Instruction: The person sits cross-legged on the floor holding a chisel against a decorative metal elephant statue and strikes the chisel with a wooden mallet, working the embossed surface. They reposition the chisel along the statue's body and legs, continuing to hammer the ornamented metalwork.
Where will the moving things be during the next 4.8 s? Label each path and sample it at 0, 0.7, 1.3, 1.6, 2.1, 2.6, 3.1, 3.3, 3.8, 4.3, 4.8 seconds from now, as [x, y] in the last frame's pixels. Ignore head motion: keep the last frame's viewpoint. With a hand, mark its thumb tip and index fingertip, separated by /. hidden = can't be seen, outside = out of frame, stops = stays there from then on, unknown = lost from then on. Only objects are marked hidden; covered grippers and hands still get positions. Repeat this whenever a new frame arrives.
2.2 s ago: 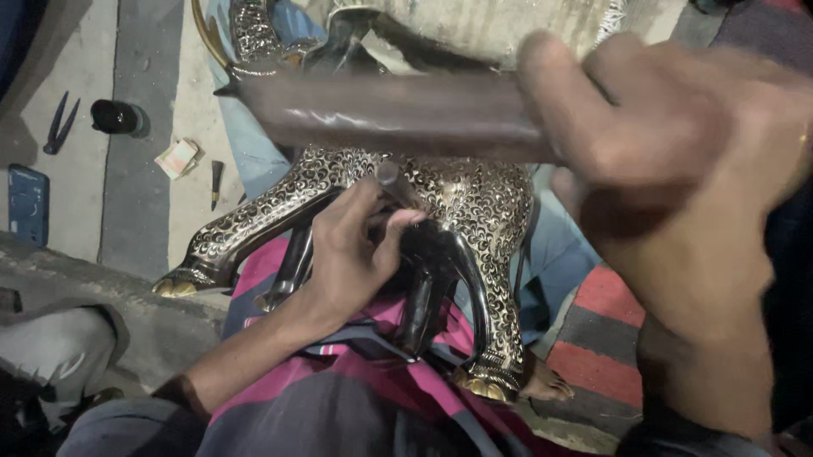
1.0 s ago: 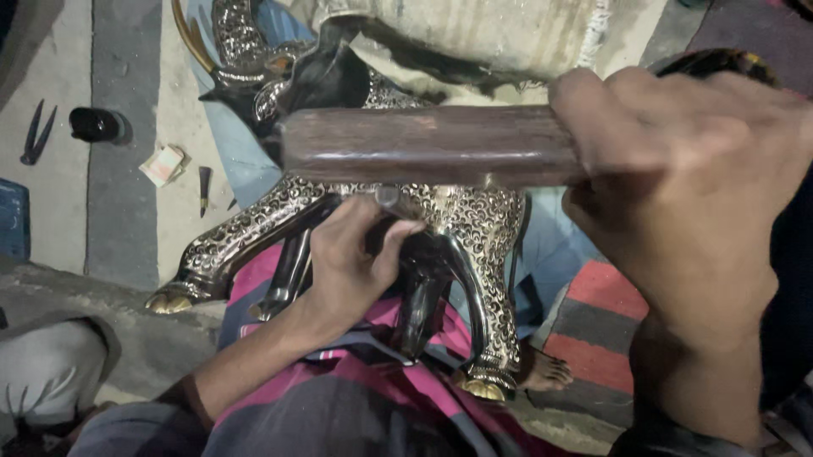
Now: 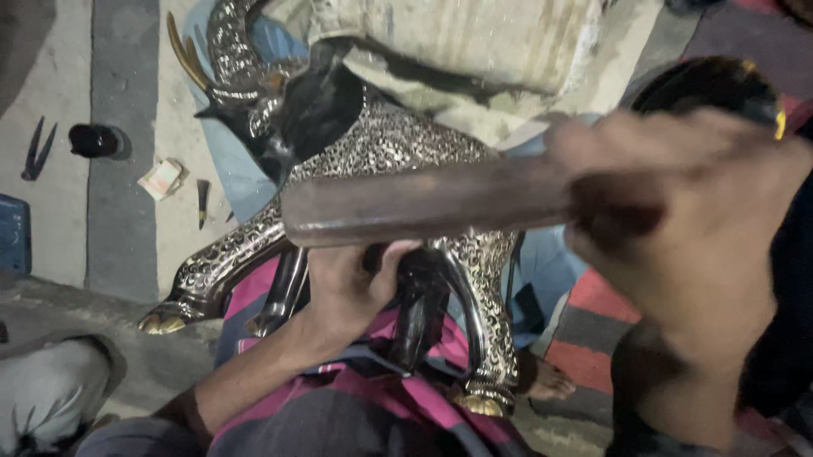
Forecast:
dark wooden mallet: [445, 201] [422, 211] [430, 201] [425, 166] [450, 173] [435, 204] [445, 195] [418, 157] [434, 199] [419, 140] [409, 158]
left hand: [403, 243]/[401, 230] [395, 249]/[401, 237] [415, 239]/[409, 229] [417, 244]/[413, 231] [418, 238]/[402, 228] [413, 244]/[408, 235] [413, 240]/[415, 222] [420, 241]/[411, 219] [421, 245]/[421, 224] [423, 243]/[412, 217] [419, 244]/[416, 227]
right hand: [571, 203]/[576, 161] [525, 219]/[543, 161] [521, 188]/[546, 166] [562, 205]/[576, 158] [556, 206]/[587, 156] [532, 216]/[557, 155] [549, 219]/[576, 175] [528, 197]/[554, 158] [549, 209]/[569, 181] [532, 184]/[542, 150] [535, 197]/[536, 181]

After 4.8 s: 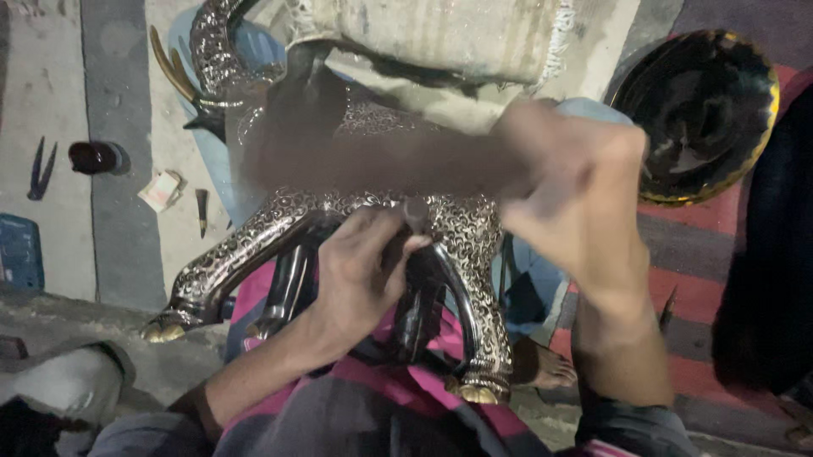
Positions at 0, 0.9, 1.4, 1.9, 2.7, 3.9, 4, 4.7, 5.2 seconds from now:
dark wooden mallet: [400, 155] [419, 163] [433, 155] [418, 164] [441, 132] [422, 121] [446, 141] [450, 119] [429, 103]
metal chisel: [418, 217] [419, 220] [414, 212] [419, 215] [407, 200] [415, 202] [417, 204] [417, 197] [418, 194]
left hand: [417, 240]/[413, 223] [423, 240]/[406, 227] [424, 237]/[401, 229] [427, 232]/[408, 220] [425, 231]/[403, 220] [428, 229]/[408, 217] [429, 232]/[410, 217] [431, 229]/[415, 200] [432, 227]/[414, 199]
right hand: [529, 186]/[528, 170] [511, 173]/[516, 131] [551, 166]/[554, 148] [527, 148]/[529, 114] [544, 150]/[552, 121] [531, 133]/[514, 93] [535, 142]/[521, 107] [568, 149]/[568, 102] [536, 125]/[528, 89]

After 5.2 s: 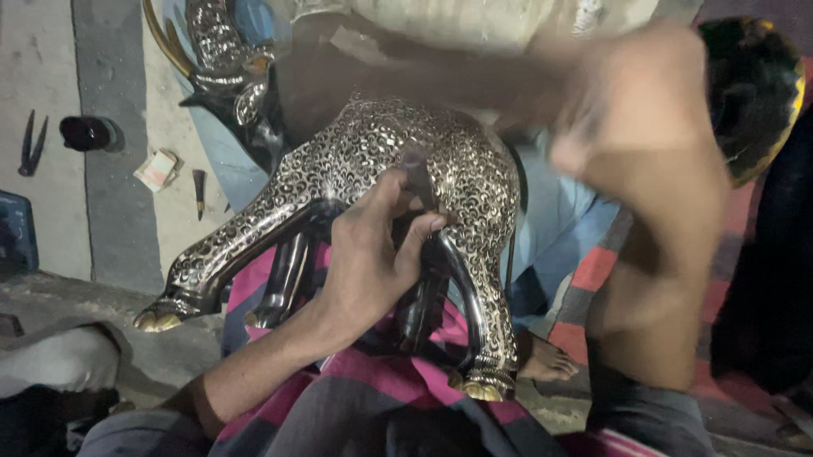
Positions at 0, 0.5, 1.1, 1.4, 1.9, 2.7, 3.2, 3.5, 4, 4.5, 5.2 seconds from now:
dark wooden mallet: [438, 86] [430, 146] [434, 94] [460, 130] [460, 134] [468, 117] [496, 118] [478, 141] [454, 169] [479, 116] [482, 134]
metal chisel: [422, 182] [428, 202] [425, 185] [430, 192] [430, 201] [434, 194] [437, 191] [438, 200] [436, 220] [429, 192] [438, 198]
left hand: [435, 215]/[419, 186] [432, 221]/[423, 202] [439, 218]/[427, 191] [439, 220]/[428, 197] [438, 225]/[423, 207] [442, 225]/[433, 201] [446, 225]/[431, 203] [446, 225]/[436, 195] [437, 237]/[432, 215] [438, 228]/[426, 196] [441, 230]/[432, 198]
right hand: [549, 113]/[543, 75] [549, 137]/[556, 115] [564, 104]/[545, 68] [585, 156]/[563, 112] [607, 158]/[598, 113] [589, 131]/[579, 81] [622, 153]/[591, 101] [599, 136]/[575, 84] [577, 166]/[549, 106] [598, 148]/[589, 102] [611, 157]/[608, 106]

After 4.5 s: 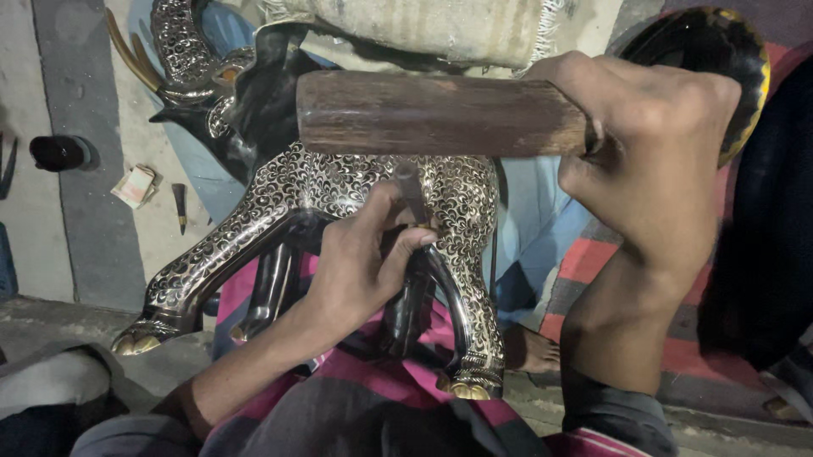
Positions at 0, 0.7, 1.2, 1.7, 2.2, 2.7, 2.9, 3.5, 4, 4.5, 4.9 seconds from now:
dark wooden mallet: [457, 116] [462, 133] [452, 157] [431, 90] [449, 170] [476, 142] [483, 129] [468, 156] [468, 122] [450, 159] [431, 194]
metal chisel: [413, 193] [422, 199] [420, 213] [420, 202] [424, 223] [426, 211] [423, 207] [421, 221] [414, 209] [418, 224] [423, 239]
left hand: [424, 228]/[410, 198] [428, 230]/[416, 199] [427, 237]/[411, 215] [428, 233]/[419, 204] [424, 242]/[420, 221] [427, 241]/[422, 202] [429, 237]/[419, 207] [428, 248]/[422, 216] [425, 241]/[413, 216] [420, 250]/[413, 236] [420, 254]/[417, 236]
right hand: [576, 141]/[564, 96] [590, 150]/[583, 99] [576, 179]/[550, 122] [577, 144]/[538, 85] [577, 166]/[565, 125] [610, 183]/[589, 111] [603, 166]/[582, 103] [588, 189]/[564, 135] [600, 165]/[588, 106] [556, 164]/[556, 132] [562, 186]/[593, 188]

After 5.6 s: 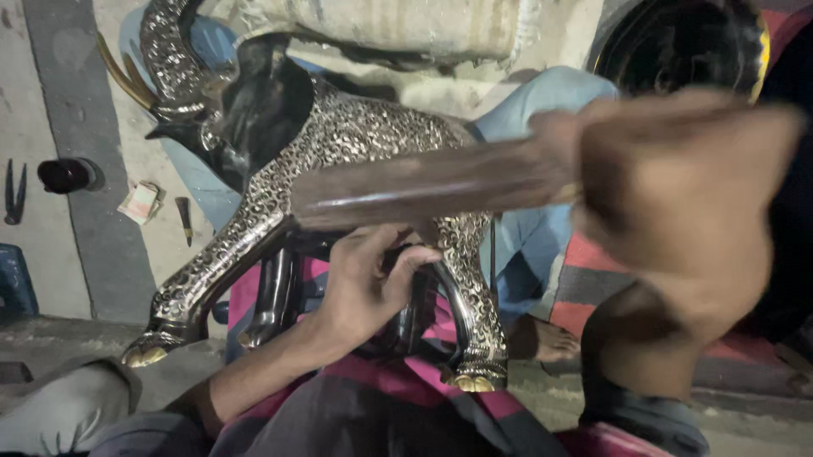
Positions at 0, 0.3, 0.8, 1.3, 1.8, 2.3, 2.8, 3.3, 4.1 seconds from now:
dark wooden mallet: [447, 182] [428, 163] [458, 58] [435, 142] [453, 150] [433, 126] [426, 198] [442, 193] [424, 122]
right hand: [562, 161]/[605, 174] [545, 178]/[581, 162] [541, 143]/[551, 100] [572, 173]/[532, 123] [582, 187]/[553, 121] [573, 195]/[546, 122] [526, 212]/[521, 123] [567, 216]/[531, 125] [547, 198]/[533, 92]

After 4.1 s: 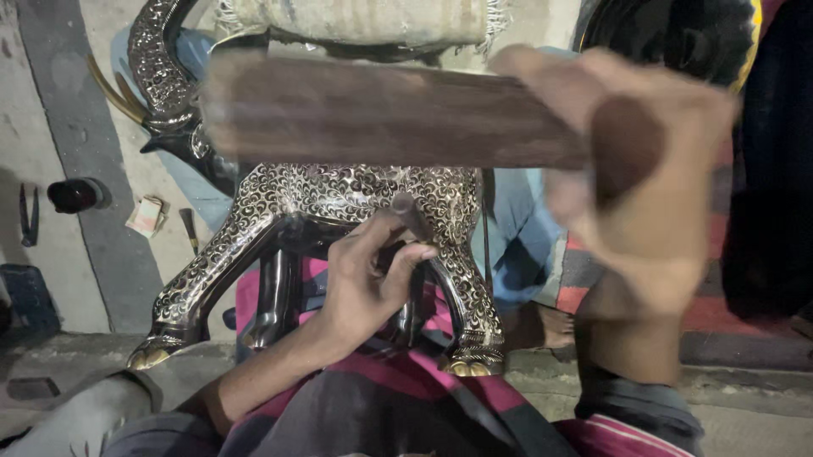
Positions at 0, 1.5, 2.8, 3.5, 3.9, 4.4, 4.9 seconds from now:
dark wooden mallet: [406, 114] [427, 195] [449, 181] [459, 89] [447, 193] [515, 161] [499, 143]
metal chisel: [413, 220] [424, 239] [430, 238] [432, 227] [438, 239] [440, 241] [446, 235]
left hand: [425, 246]/[416, 233] [422, 252]/[418, 245] [427, 260]/[421, 236] [436, 256]/[429, 232] [430, 260]/[432, 236] [439, 266]/[439, 246] [438, 265]/[444, 250]
right hand: [536, 180]/[512, 75] [521, 195]/[518, 78] [572, 164]/[521, 135] [588, 181]/[581, 91] [601, 203]/[568, 139] [606, 214]/[613, 110] [625, 194]/[595, 93]

